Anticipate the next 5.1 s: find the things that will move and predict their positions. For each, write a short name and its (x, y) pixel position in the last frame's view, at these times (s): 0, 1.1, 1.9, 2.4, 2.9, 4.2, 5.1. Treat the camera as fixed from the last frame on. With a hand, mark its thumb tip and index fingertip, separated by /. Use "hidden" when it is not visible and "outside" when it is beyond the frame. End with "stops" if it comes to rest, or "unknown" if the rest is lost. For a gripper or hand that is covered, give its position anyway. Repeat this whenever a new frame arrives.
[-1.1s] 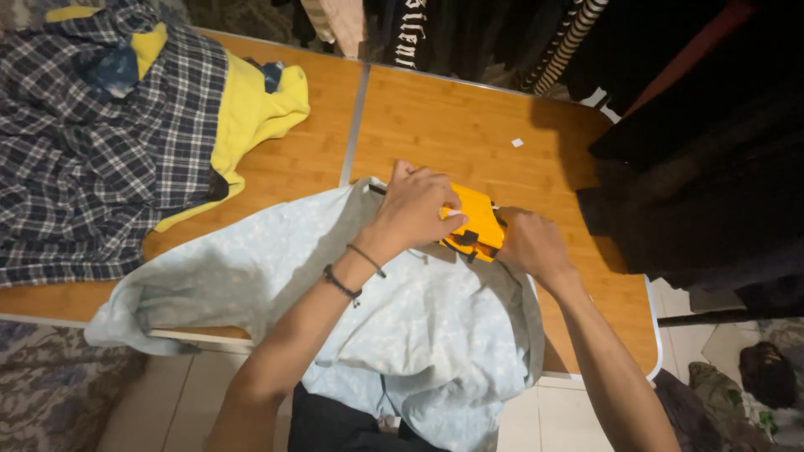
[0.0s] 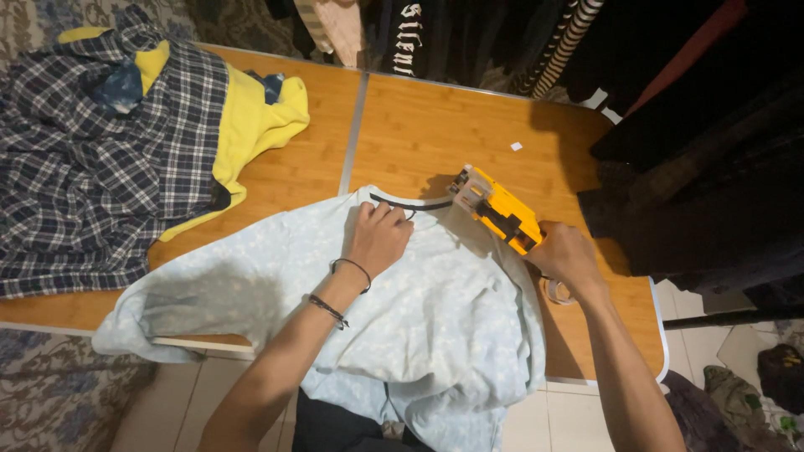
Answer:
yellow price label gun: (505, 218) (553, 203) stops
light blue sweatshirt: (396, 301) (396, 301) (396, 301) (396, 301) (396, 301) (394, 304) (379, 316)
left hand: (407, 230)/(406, 232) (414, 249)/(414, 233) (412, 245)/(411, 230) (401, 231)/(398, 234) (375, 218)/(352, 191) (383, 222)/(370, 211) (315, 236)/(307, 229)
right hand: (517, 241)/(535, 240) (547, 240)/(576, 235) (551, 243)/(586, 232) (551, 247)/(588, 231) (457, 232)/(477, 204) (446, 234)/(458, 236) (446, 250)/(454, 243)

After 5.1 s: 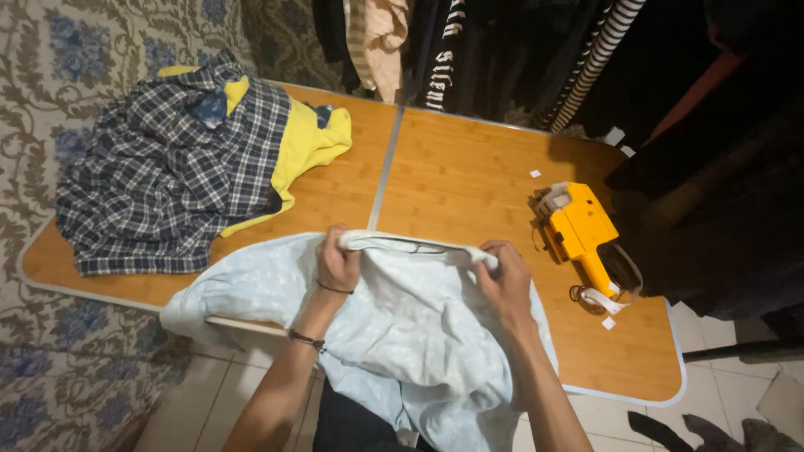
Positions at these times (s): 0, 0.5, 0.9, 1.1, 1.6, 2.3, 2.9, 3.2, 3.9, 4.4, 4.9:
light blue sweatshirt: (408, 320) (391, 309) (391, 331) (383, 345) (261, 285) (238, 285) (297, 276) (290, 270) (288, 266) (283, 267) (275, 268)
left hand: (356, 237)/(349, 231) (320, 217)/(325, 215) (318, 270)/(331, 242) (293, 313)/(302, 270) (140, 212)/(142, 198) (140, 189)/(126, 179) (248, 227)/(229, 215) (235, 221)/(217, 207) (229, 226)/(211, 203) (186, 232)/(180, 222) (179, 235)/(159, 213)
right hand: (477, 260)/(485, 254) (465, 262)/(462, 266) (445, 316)/(442, 294) (431, 340)/(428, 322) (332, 350)/(320, 329) (338, 243)/(334, 230) (355, 221)/(362, 217) (335, 201)/(344, 197) (335, 204)/(347, 191) (358, 220)/(375, 204) (359, 227)/(362, 200)

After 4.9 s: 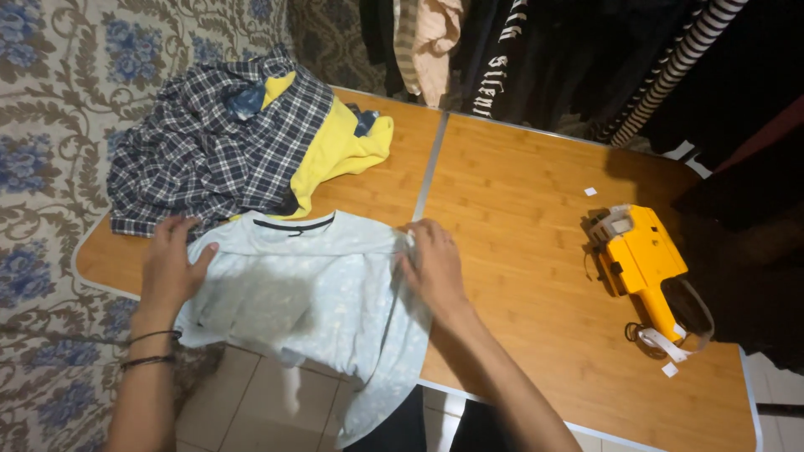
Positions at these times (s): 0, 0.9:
left hand: (217, 249)/(199, 224) (187, 204)/(166, 197)
right hand: (404, 257)/(409, 229) (372, 289)/(376, 273)

